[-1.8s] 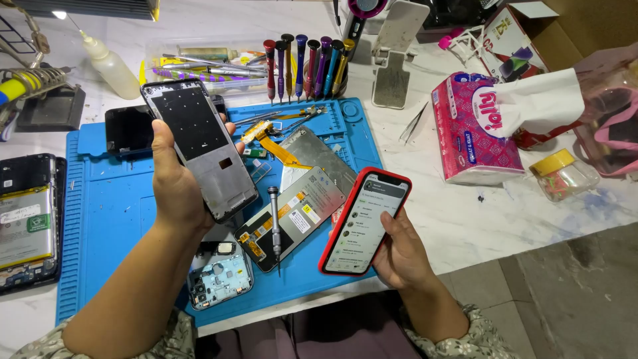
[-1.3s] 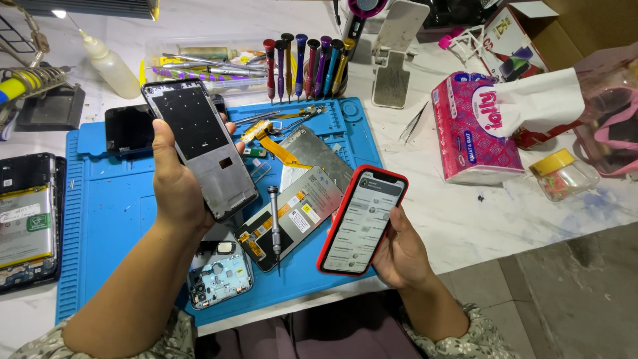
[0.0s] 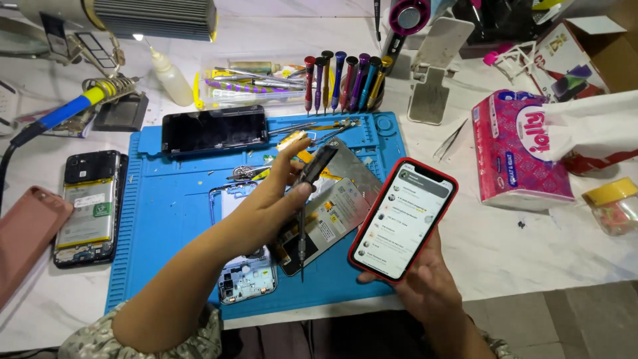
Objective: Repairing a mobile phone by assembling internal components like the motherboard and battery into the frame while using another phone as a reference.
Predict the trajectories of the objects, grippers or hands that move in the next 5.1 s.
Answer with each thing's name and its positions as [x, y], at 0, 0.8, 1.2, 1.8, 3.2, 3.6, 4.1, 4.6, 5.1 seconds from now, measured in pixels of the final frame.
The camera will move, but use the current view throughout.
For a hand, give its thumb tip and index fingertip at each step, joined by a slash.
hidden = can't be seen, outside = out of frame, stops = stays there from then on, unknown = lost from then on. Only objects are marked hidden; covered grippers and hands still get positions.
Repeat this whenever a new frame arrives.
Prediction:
smartphone in red case: [403, 220] [400, 235] [374, 238] [377, 238] [378, 236] [376, 237] [375, 238] [374, 238] [383, 226]
black and silver phone midframe: [311, 176] [354, 212] [317, 206] stops
left hand: [308, 184]/[311, 141] [359, 196]/[366, 158] [344, 244]/[360, 207] [342, 242]/[355, 202] [352, 236]/[351, 251] [346, 217]/[351, 234] [350, 220]/[349, 237] [348, 219]/[349, 237] [351, 220]/[354, 236]
right hand: [419, 272]/[415, 207] [397, 280]/[410, 222] [374, 282]/[390, 220] [377, 281]/[393, 218] [379, 276]/[391, 219] [377, 278]/[390, 219] [377, 277]/[390, 218] [375, 277]/[387, 219] [357, 281]/[400, 209]

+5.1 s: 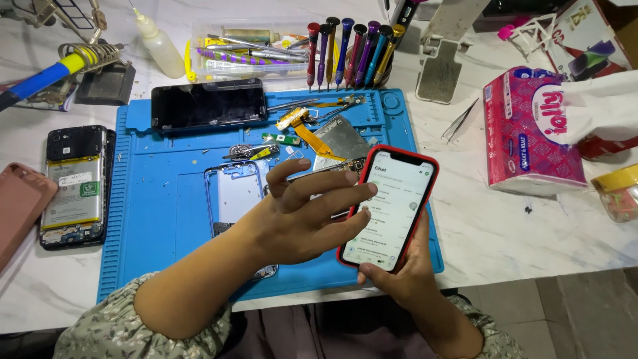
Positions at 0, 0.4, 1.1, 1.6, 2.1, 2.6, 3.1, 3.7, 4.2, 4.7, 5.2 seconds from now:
smartphone in red case: [388, 209] [400, 213] [389, 208] [388, 209] [390, 211] [389, 215] stops
left hand: [356, 203]/[360, 220] [332, 194]/[370, 212] [341, 191]/[358, 209] [349, 195]/[358, 210] [355, 207]/[368, 187] [354, 206]/[370, 191] [353, 209]/[370, 193] [355, 209]/[369, 192] [354, 209]/[370, 191] [356, 214]/[370, 193] [349, 208]/[369, 193]
right hand: [360, 266]/[406, 192] [362, 268]/[422, 192] [362, 262]/[414, 194] [376, 257]/[411, 193] [380, 257]/[412, 196] [406, 239]/[399, 196] [384, 253]/[390, 200] [411, 238]/[388, 199] [394, 248]/[387, 201] [397, 240]/[392, 199] [383, 243]/[390, 200]

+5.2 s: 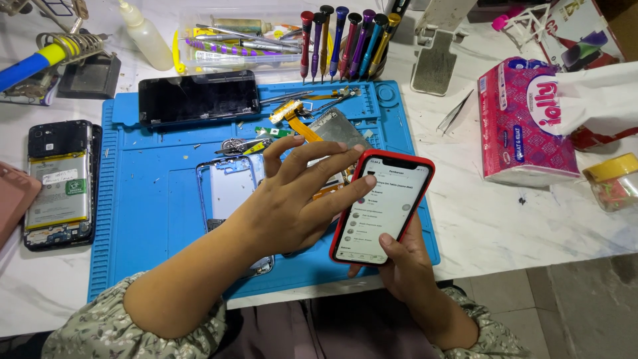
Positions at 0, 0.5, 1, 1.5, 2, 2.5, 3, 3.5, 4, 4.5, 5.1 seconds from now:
left hand: [348, 201]/[368, 184] [352, 202]/[367, 184] [348, 200]/[368, 183] [351, 204]/[367, 185] [350, 202]/[367, 186] [349, 203]/[367, 186] [351, 211]/[367, 193] [360, 218]/[373, 211] [340, 203]/[366, 184] [343, 207]/[369, 184] [345, 210]/[368, 186]
right hand: [381, 236]/[387, 193] [372, 251]/[390, 193] [379, 239]/[385, 192] [387, 233]/[389, 192] [384, 236]/[388, 193] [386, 233]/[388, 191] [398, 234]/[387, 190] [404, 232]/[376, 202] [386, 237]/[382, 192] stops

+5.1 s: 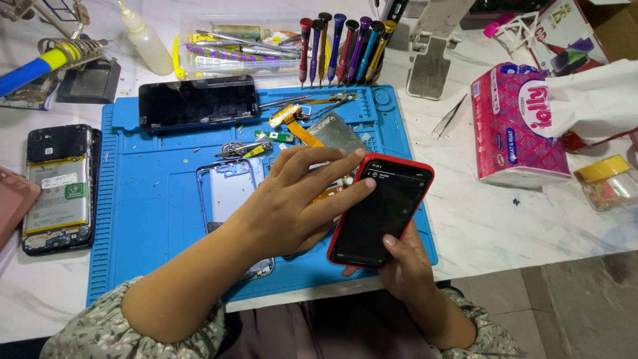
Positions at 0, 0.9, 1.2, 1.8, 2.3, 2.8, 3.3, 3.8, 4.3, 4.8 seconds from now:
smartphone in red case: [381, 211] [380, 211] [379, 210] [379, 210] [379, 211] [374, 211] [372, 212] [367, 216] [364, 217] [361, 220]
left hand: [345, 211]/[368, 187] [344, 211]/[367, 187] [343, 211]/[368, 184] [350, 210]/[364, 178] [346, 211]/[367, 178] [342, 199]/[345, 150] [343, 199]/[337, 145] [335, 191]/[327, 135] [333, 187]/[333, 150] [327, 180]/[337, 162]
right hand: [385, 239]/[383, 195] [384, 236]/[382, 198] [383, 239]/[379, 200] [391, 233]/[383, 194] [396, 231]/[392, 194] [392, 229]/[387, 196] [391, 231]/[384, 197] [390, 233]/[377, 199] [391, 236]/[373, 203] [387, 236]/[370, 200]

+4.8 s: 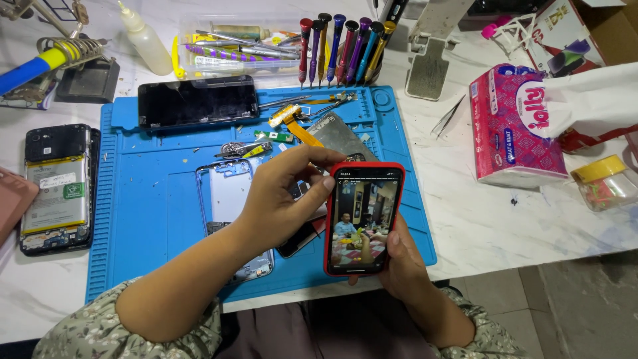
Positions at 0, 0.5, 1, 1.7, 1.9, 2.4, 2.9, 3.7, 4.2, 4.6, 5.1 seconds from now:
smartphone in red case: [364, 218] [363, 219] [364, 219] [364, 218] [363, 218] [364, 218] [366, 219] [366, 219] [379, 207] stops
left hand: [331, 179]/[340, 161] [330, 178]/[341, 162] [330, 180]/[340, 161] [334, 182]/[341, 162] [334, 182]/[339, 160] [335, 187]/[341, 160] [345, 196]/[345, 159] [343, 192]/[346, 161] [355, 230]/[365, 165] [350, 244]/[369, 169] [354, 247]/[366, 170]
right hand: [390, 235]/[371, 199] [392, 235]/[371, 198] [392, 235]/[373, 199] [392, 236]/[369, 201] [392, 234]/[366, 201] [406, 236]/[367, 198] [407, 236]/[368, 201] [406, 238]/[368, 201] [375, 257]/[397, 192] [370, 258]/[400, 190] [377, 244]/[396, 190]

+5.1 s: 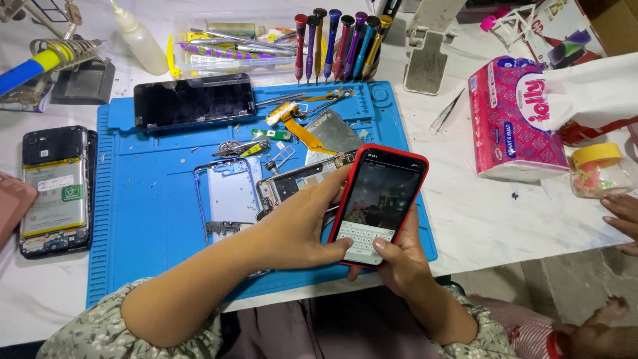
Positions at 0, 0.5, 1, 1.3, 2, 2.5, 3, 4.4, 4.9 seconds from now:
smartphone in red case: [379, 206] [380, 207] [378, 208] [379, 208] [380, 209] [378, 209] [364, 218] [364, 212] [365, 212]
left hand: [352, 245]/[363, 167] [351, 245]/[369, 171] [347, 242]/[366, 170] [350, 245]/[367, 171] [348, 244]/[364, 167] [344, 239]/[365, 172] [333, 180]/[347, 187] [339, 196]/[355, 180] [345, 206]/[354, 179]
right hand: [376, 241]/[394, 187] [363, 242]/[390, 188] [370, 252]/[395, 188] [366, 249]/[391, 189] [375, 244]/[394, 188] [390, 239]/[390, 187] [413, 239]/[371, 190] [352, 270]/[384, 192] [356, 268]/[384, 193]

